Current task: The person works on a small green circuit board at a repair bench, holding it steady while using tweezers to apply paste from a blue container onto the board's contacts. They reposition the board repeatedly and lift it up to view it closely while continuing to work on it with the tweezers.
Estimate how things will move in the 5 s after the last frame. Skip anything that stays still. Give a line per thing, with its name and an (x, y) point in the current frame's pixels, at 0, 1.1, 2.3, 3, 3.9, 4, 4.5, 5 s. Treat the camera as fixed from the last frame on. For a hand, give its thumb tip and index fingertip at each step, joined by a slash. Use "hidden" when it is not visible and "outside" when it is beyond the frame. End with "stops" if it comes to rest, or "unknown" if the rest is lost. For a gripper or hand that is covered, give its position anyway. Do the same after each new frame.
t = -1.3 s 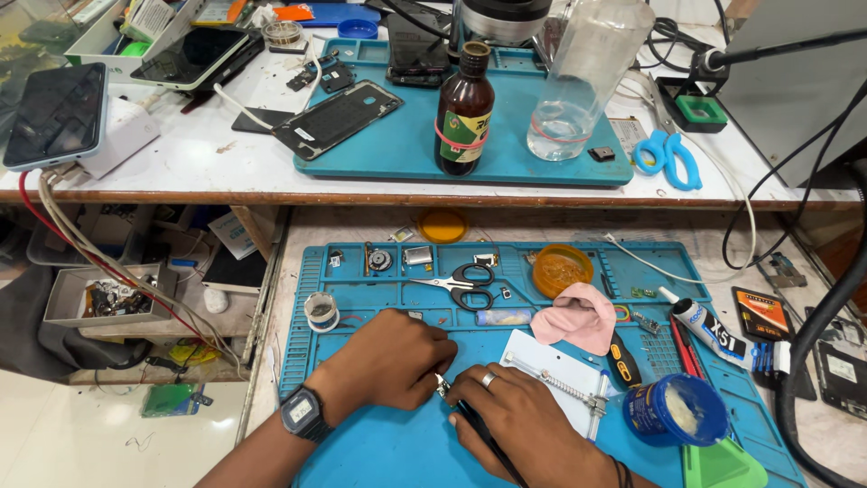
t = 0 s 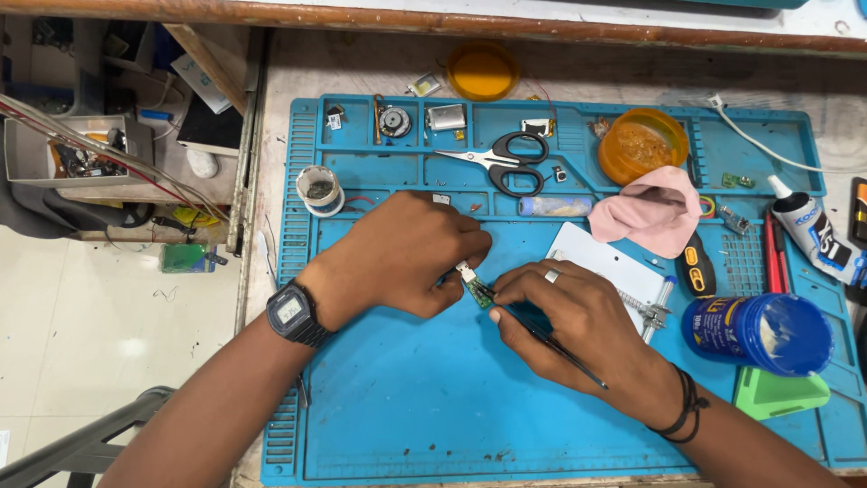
small green USB circuit board: (474, 285) (478, 280) (548, 316) (562, 331) (556, 360) (555, 360) (558, 350) (562, 330)
black tweezers: (549, 342) (541, 343) (630, 394) (627, 415) (573, 439) (572, 438) (590, 419) (610, 394)
left hand: (449, 284)/(457, 264) (444, 280)/(443, 266) (511, 328)/(514, 302) (512, 321)/(517, 305) (509, 319)/(526, 312) (508, 319)/(526, 312) (504, 329)/(510, 320) (512, 332)/(516, 330)
right hand: (499, 320)/(510, 306) (505, 323)/(512, 304) (586, 379)/(611, 352) (595, 421)/(629, 392) (583, 472)/(601, 435) (583, 472)/(599, 434) (585, 448)/(613, 414) (583, 410)/(621, 385)

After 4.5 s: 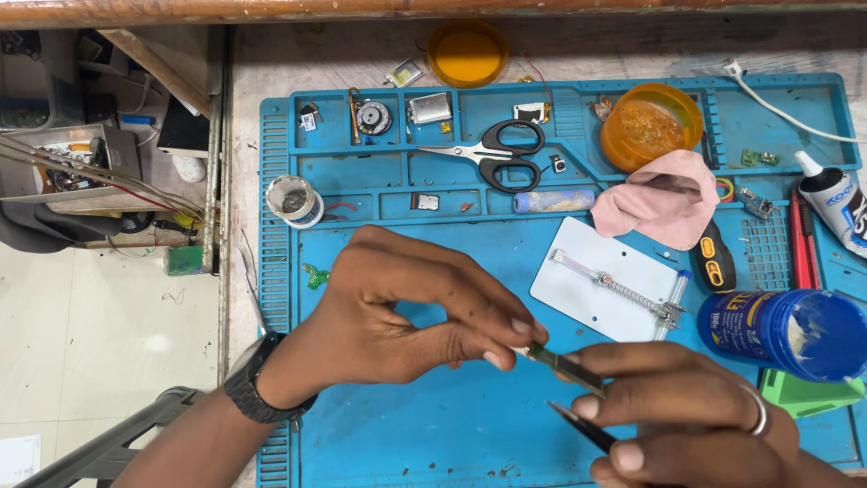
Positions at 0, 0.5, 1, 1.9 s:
small green USB circuit board: (562, 366) (565, 346) (563, 342) (562, 339)
black tweezers: (600, 438) (621, 412) (633, 423) (632, 411)
left hand: (501, 347)/(507, 337) (509, 351)/(512, 354) stops
right hand: (596, 465)/(625, 437) (592, 425)/(632, 404) (589, 420)/(626, 390) (607, 410)/(630, 380)

